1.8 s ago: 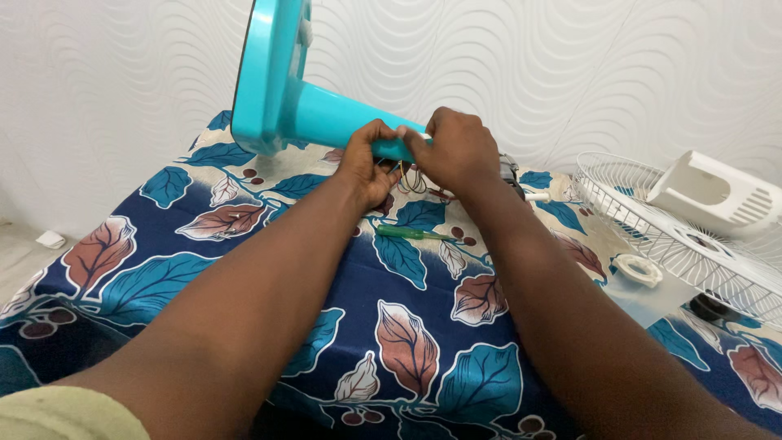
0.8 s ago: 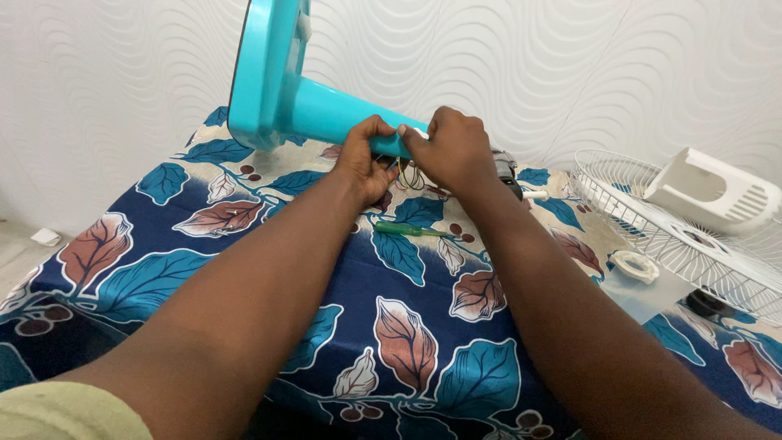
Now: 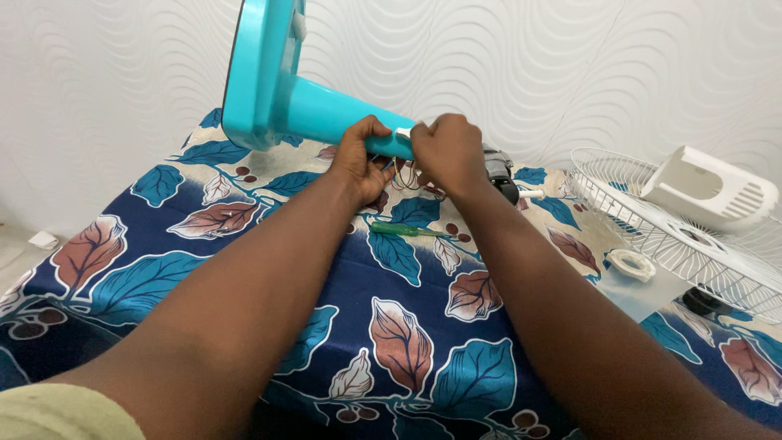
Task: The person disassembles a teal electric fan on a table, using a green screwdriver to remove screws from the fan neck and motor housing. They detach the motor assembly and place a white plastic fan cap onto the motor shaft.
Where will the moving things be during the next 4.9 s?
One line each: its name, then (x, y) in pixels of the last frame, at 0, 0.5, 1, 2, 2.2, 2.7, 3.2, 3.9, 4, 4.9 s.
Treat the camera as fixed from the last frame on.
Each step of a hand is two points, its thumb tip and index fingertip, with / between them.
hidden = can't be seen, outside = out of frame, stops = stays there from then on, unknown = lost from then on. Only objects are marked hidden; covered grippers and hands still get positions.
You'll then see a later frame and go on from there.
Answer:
grey metal fan motor: (496, 169) (496, 169) (496, 169) (496, 169) (496, 169) (496, 169) (496, 169) (496, 169) (477, 172) (484, 164)
left hand: (384, 128)/(384, 128) (386, 128)/(382, 130) (385, 127)/(386, 129) (385, 126)/(389, 129) (387, 127)/(390, 128) (386, 129)/(387, 131) (384, 128)/(390, 129) (386, 126)/(387, 127) (386, 126)/(387, 127) (384, 109)/(388, 118)
right hand: (421, 127)/(423, 156) (420, 120)/(399, 142) (397, 142)/(428, 138) (399, 132)/(423, 148) (408, 125)/(410, 157) (424, 126)/(403, 151) (402, 130)/(430, 152) (464, 108)/(478, 123) (476, 123)/(499, 141) (490, 123)/(496, 135)

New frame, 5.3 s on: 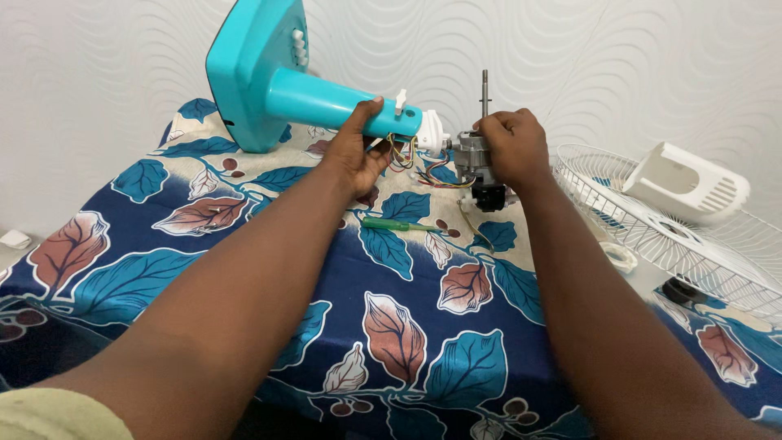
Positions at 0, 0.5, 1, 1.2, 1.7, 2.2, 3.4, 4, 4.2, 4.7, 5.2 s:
teal fan base and neck: (281, 92) (287, 94) (281, 82) (284, 71) (278, 90) (284, 93) (289, 95) (282, 93) stops
left hand: (377, 101)/(380, 112) (383, 103)/(385, 115) (379, 107)/(378, 102) (367, 103)/(374, 96) (359, 93)/(371, 104) (364, 98)/(368, 109) (379, 100)/(368, 111) (372, 92)/(372, 117) (364, 91)/(371, 116) (353, 88)/(352, 134) (404, 104)/(384, 140)
right hand: (486, 121)/(478, 127) (497, 130)/(483, 131) (495, 130)/(493, 122) (494, 130)/(496, 123) (479, 137)/(492, 121) (480, 128)/(491, 121) (502, 129)/(498, 133) (512, 121)/(497, 135) (514, 116)/(497, 134) (506, 126)/(489, 138) (512, 135)/(496, 138)

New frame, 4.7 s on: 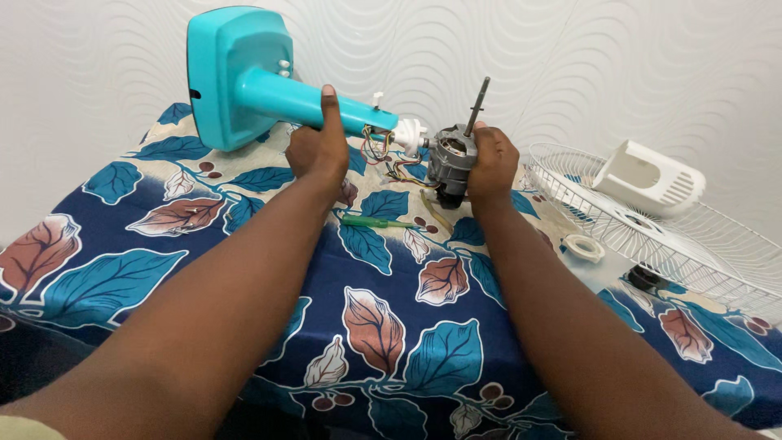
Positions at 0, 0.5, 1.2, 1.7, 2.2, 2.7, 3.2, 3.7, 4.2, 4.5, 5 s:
grey metal fan motor: (451, 158) (450, 159) (461, 161) (463, 161) (468, 162) (466, 161) (467, 160) (454, 159) (446, 158) (450, 163) (456, 166)
round white perforated motor cap: hidden hidden hidden hidden hidden hidden (547, 73) (491, 76) (460, 88) (453, 115) (463, 128)
left hand: (331, 88)/(331, 134) (381, 104)/(363, 139) (460, 187)/(451, 124) (459, 200)/(457, 127) (459, 201)/(457, 126) (457, 202)/(455, 126) (457, 199)/(457, 123) (455, 195)/(451, 117) (458, 193)/(446, 114) (453, 177)/(423, 91) (461, 175)/(443, 105)
right hand: (482, 125)/(467, 137) (488, 133)/(473, 136) (496, 135)/(478, 140) (499, 128)/(501, 131) (571, 176)/(579, 178) (578, 177)/(591, 177) (570, 87)/(617, 29) (478, 106)/(478, 90) (471, 112)/(462, 90) (443, 133)/(454, 95) (497, 123)/(489, 110)

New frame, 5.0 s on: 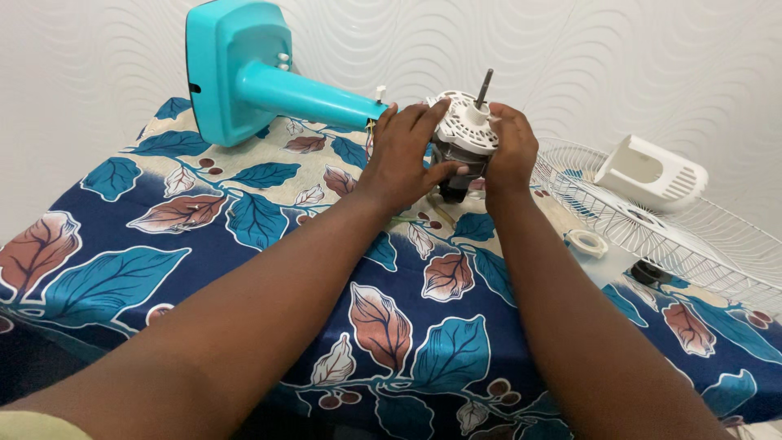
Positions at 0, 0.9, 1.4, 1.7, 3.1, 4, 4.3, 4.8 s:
left hand: (463, 170)/(445, 99) (461, 170)/(440, 111) (461, 169)/(438, 109) (448, 163)/(439, 117) (301, 167)/(297, 153) (387, 130)/(385, 127) (473, 108)/(469, 88) (464, 112)/(461, 97)

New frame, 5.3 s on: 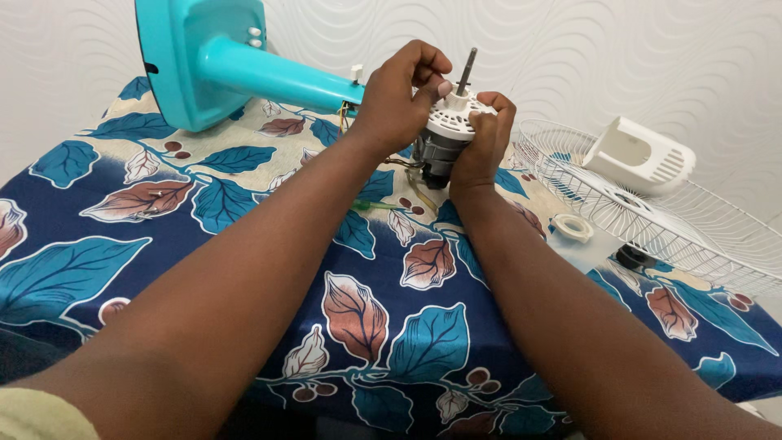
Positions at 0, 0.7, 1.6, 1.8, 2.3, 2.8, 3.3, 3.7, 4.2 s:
round white perforated motor cap: (455, 115) (449, 112) (449, 112) (450, 112) (453, 113) (454, 113) (461, 114) (468, 118) (471, 118)
left hand: (448, 82)/(443, 69) (441, 75)/(434, 62) (437, 77)/(434, 65) (439, 80)/(436, 65) (447, 90)/(443, 74) (449, 89)/(445, 73) (453, 88)/(450, 73) (464, 102)/(465, 91) (464, 111)/(468, 98)
right hand: (482, 114)/(482, 96) (476, 104)/(475, 96) (484, 105)/(479, 93) (479, 106)/(479, 91) (478, 115)/(481, 90) (470, 106)/(470, 87) (439, 157)/(468, 103) stops

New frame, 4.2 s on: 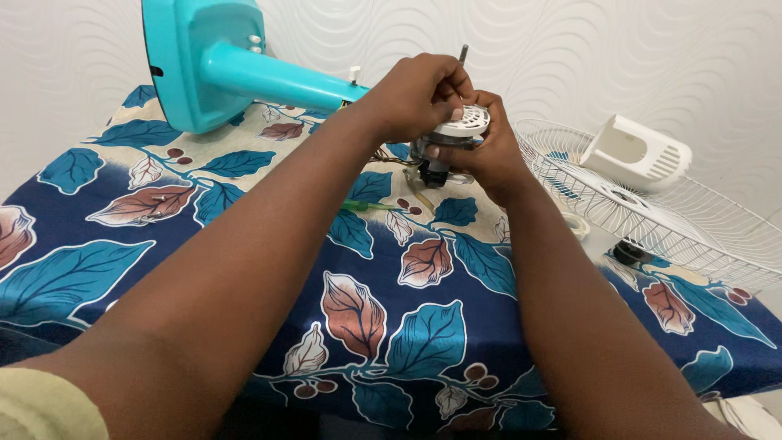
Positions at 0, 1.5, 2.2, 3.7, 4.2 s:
round white perforated motor cap: (466, 117) (461, 114) (449, 116) stops
left hand: (459, 111)/(462, 98) (462, 100)/(453, 86) (443, 139)/(437, 109) (439, 139)/(443, 109) (432, 134)/(441, 106)
right hand: (432, 156)/(462, 98) (454, 130)/(468, 89) (470, 113)/(487, 82) (463, 111)/(463, 109) (465, 112)/(462, 111)

